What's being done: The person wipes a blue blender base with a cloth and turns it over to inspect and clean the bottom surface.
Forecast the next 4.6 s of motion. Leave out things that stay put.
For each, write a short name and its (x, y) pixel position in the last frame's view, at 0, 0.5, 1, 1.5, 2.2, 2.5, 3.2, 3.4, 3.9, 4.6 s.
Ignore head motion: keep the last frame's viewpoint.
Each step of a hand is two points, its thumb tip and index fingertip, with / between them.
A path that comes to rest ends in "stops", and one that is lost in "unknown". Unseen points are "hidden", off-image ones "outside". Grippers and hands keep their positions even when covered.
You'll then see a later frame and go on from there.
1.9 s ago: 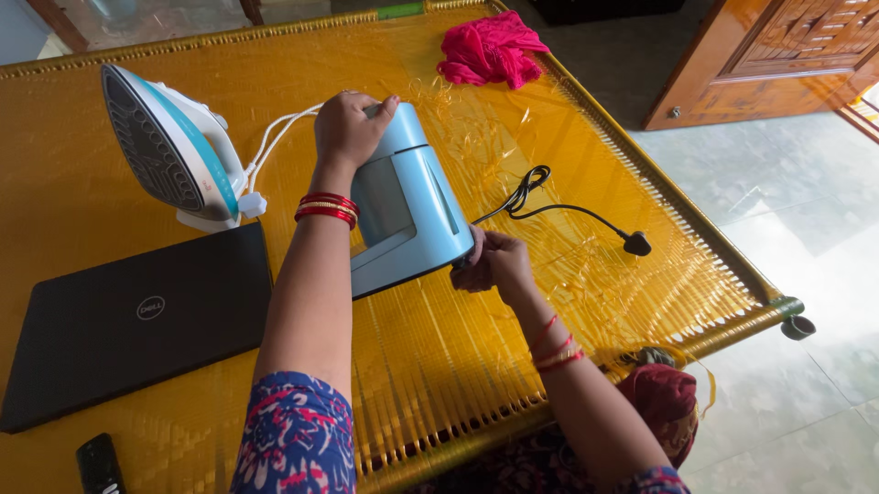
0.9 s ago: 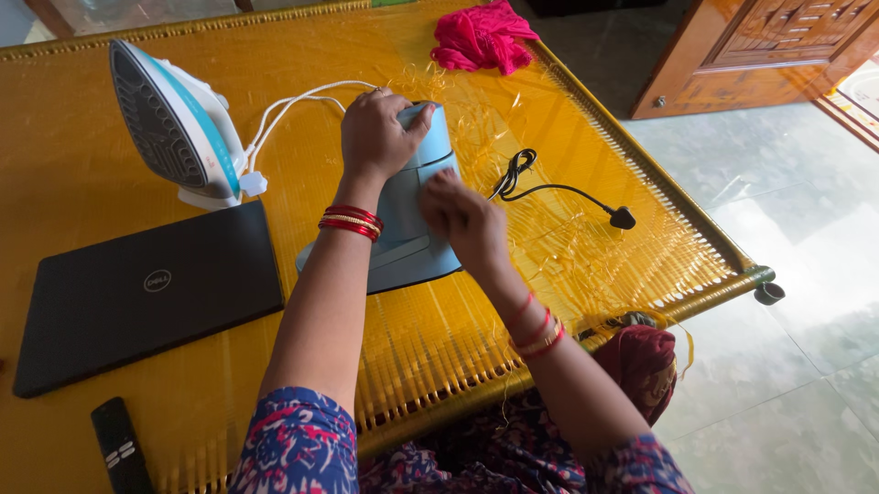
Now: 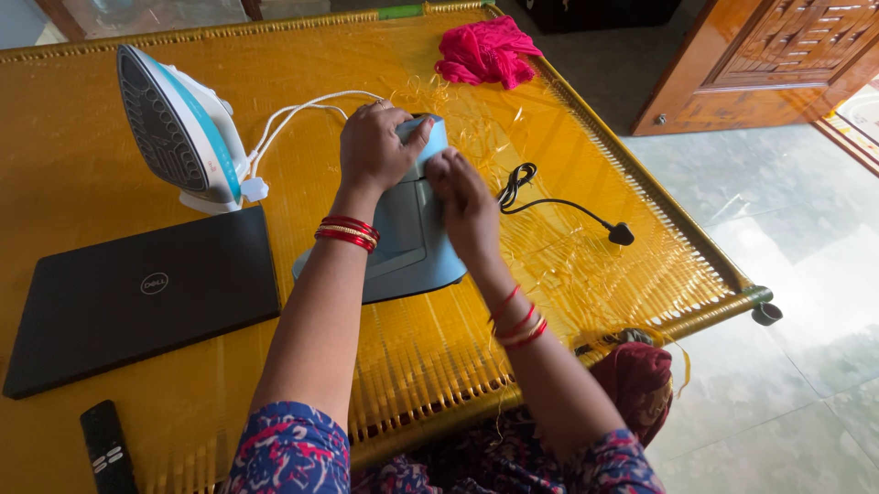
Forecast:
light blue blender base: (408, 217) (415, 219) (414, 217) (410, 218) (413, 218) (406, 218) (418, 253) (412, 281) (420, 252) (400, 270)
small pale mauve cloth: (438, 173) (481, 275) (475, 282) (450, 198) (504, 227) (450, 209) (501, 248) (458, 225) (474, 283) (352, 210)
left hand: (430, 123)/(408, 126) (435, 121)/(410, 120) (432, 123)/(409, 123) (427, 121)/(405, 120) (430, 122)/(406, 121) (426, 122)/(404, 126) (447, 179)/(425, 176) (440, 214)/(423, 174) (305, 294)/(289, 291) (304, 277)/(320, 305)
right hand: (450, 181)/(451, 156) (489, 279)/(483, 262) (485, 289)/(469, 279) (463, 210)/(449, 188) (503, 209)/(494, 205) (457, 223)/(457, 193) (515, 248)/(512, 221) (464, 236)/(462, 204) (477, 276)/(472, 261) (348, 221)/(361, 197)

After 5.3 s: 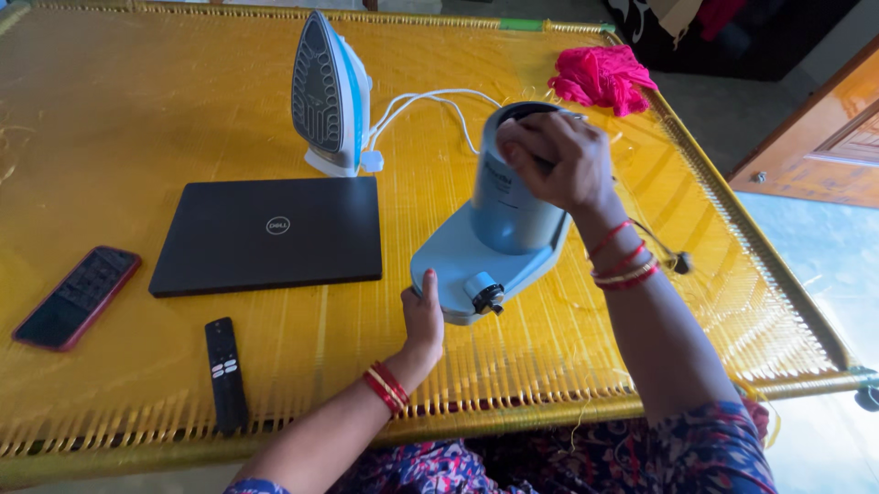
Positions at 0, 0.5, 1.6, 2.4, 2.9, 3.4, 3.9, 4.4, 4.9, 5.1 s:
light blue blender base: (505, 220) (509, 216) (526, 225) (524, 227) (526, 222) (514, 217) stops
small pale mauve cloth: (515, 139) (546, 131) (473, 250) (499, 258) (517, 264) (518, 285) (518, 308) (442, 252) (431, 259) (429, 262)
smartphone in red case: (77, 298) (77, 298) (77, 298) (77, 298) (77, 298) (77, 298) (77, 298) (67, 302) (68, 305) (57, 346)
left hand: (429, 273)/(433, 281) (486, 306)/(469, 305) (446, 283)/(436, 266) (482, 299)/(460, 271) (472, 304)/(464, 279) (449, 299)/(460, 282) (404, 275)/(408, 260) (113, 303)/(44, 288) (83, 337)/(63, 293) (47, 337)/(72, 307)
right hand: (512, 149)/(519, 131) (539, 137)/(551, 119) (481, 269)/(462, 256) (568, 276)/(571, 284) (521, 273)/(509, 262) (472, 315)/(458, 307) (539, 326)/(509, 314) (449, 256)/(441, 254) (443, 267)/(426, 260) (444, 268)/(427, 260)

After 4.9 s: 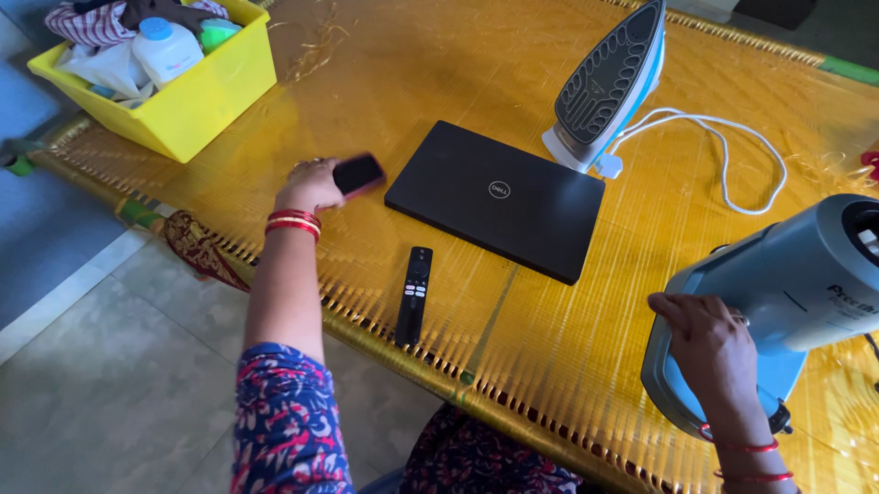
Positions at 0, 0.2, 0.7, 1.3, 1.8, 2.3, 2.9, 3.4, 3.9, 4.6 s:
small pale mauve cloth: (661, 303) (658, 306) (665, 310) (670, 316) (666, 319) (656, 327) (666, 304) hidden hidden (768, 370)
smartphone in red case: (349, 178) (330, 205) (336, 188) (368, 186) (352, 195) (345, 193) (347, 200) (344, 200) (347, 198) (386, 213)
left hand: (334, 204)/(336, 163) (317, 192)/(337, 177) (360, 200)/(335, 192) (375, 207)/(360, 178) (362, 220)/(327, 185) (352, 223)/(316, 179) (353, 224)/(316, 196) (353, 209)/(342, 185) (362, 218)/(344, 199) (678, 364)/(681, 305)
right hand: (671, 318)/(655, 301) (672, 320)/(658, 302) (682, 326)/(659, 306) (682, 331)/(668, 311) (680, 331)/(668, 312) (673, 342)/(655, 320) (664, 303)/(666, 303) (693, 395)/(673, 368) (721, 379)/(698, 353) (767, 392)/(754, 371)

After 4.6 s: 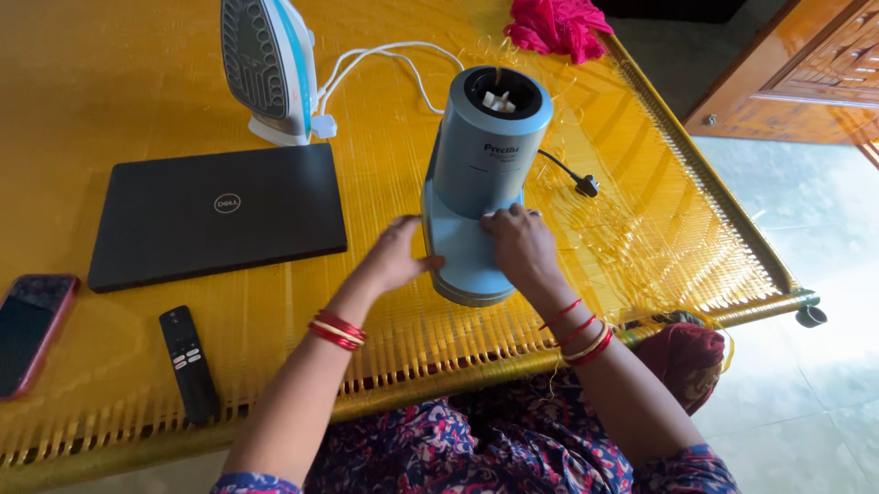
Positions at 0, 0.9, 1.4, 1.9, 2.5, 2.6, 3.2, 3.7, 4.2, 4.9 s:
small pale mauve cloth: (490, 220) (443, 224) (419, 226) hidden hidden hidden hidden (450, 255) (415, 262) hidden
left hand: (442, 256)/(419, 210) (358, 209)/(359, 185) (368, 221)/(369, 201) (432, 253)/(422, 231) (464, 286)/(444, 226) (465, 292)/(447, 229) (465, 291)/(447, 233) (453, 239)/(439, 215) (491, 237)/(480, 237) (499, 239)/(495, 241)
right hand: (498, 235)/(485, 226) (417, 142)/(427, 138) (421, 265)/(428, 264) (501, 335)/(485, 315) (513, 238)/(502, 232) (501, 239)/(496, 239) (528, 303)/(522, 302) (460, 246)/(457, 233) (538, 248)/(540, 229) (525, 252)/(522, 238)

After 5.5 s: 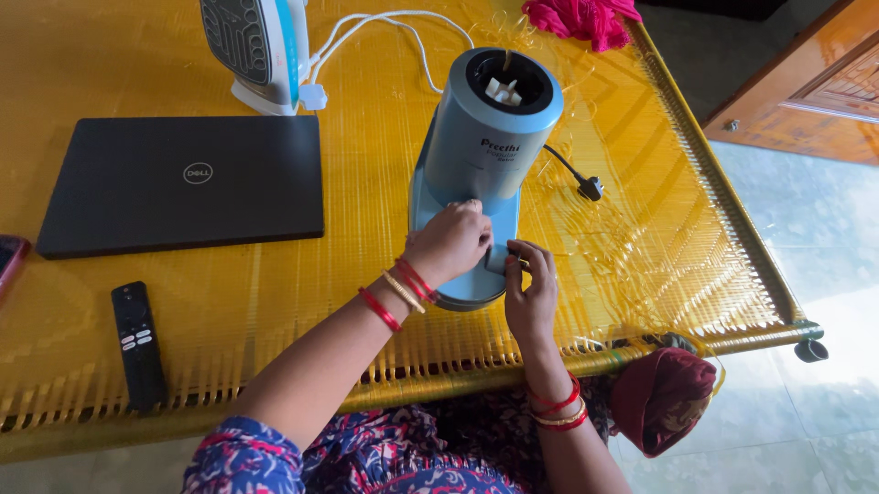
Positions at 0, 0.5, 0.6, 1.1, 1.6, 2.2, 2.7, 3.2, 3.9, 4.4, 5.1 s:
small pale mauve cloth: hidden (412, 253) (407, 261) (408, 258) (507, 297) (559, 292) (556, 293) (524, 265) (517, 315) (464, 288) (478, 261)
left hand: (490, 238)/(482, 240) (488, 246)/(481, 250) (483, 256)/(476, 261) (486, 257)/(479, 262) (535, 262)/(527, 244) (454, 237)/(484, 246) (452, 264)/(487, 274) (451, 256)/(440, 251) (402, 220)/(383, 229) (389, 227)/(374, 190) (440, 258)/(426, 206)
right hand: (512, 258)/(511, 243) (513, 258)/(512, 244) (513, 258)/(512, 244) (513, 258)/(513, 245) (516, 282)/(532, 246) (570, 277)/(581, 259) (567, 280)/(581, 260) (515, 238)/(521, 218) (517, 324)/(501, 316) (452, 333)/(435, 314) (503, 274)/(473, 265)

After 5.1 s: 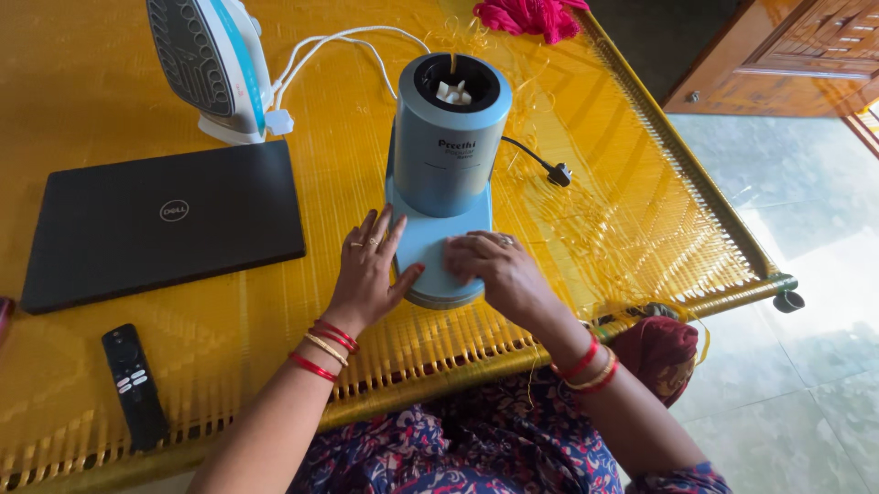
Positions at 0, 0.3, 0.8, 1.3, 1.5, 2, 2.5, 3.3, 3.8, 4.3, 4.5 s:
small pale mauve cloth: (457, 261) (554, 263) (492, 253) (521, 289) (538, 250) (501, 236) (541, 250) (516, 232) (514, 287) (506, 257) (505, 259)
left hand: (421, 263)/(400, 214) (422, 265)/(402, 219) (422, 265)/(402, 220) (420, 262)/(401, 218) (419, 264)/(402, 219) (423, 266)/(404, 219) (421, 265)/(402, 220) (422, 264)/(404, 220) (422, 263)/(403, 220) (466, 279)/(454, 229) (464, 278)/(454, 231)
right hand: (483, 269)/(453, 265) (558, 269)/(541, 267) (507, 283)/(496, 246) (516, 301)/(510, 298) (544, 267)/(527, 261) (507, 259)/(496, 252) (549, 272)/(530, 262) (523, 232)/(514, 224) (524, 299)/(514, 302) (504, 274)/(501, 245) (500, 278)/(506, 243)

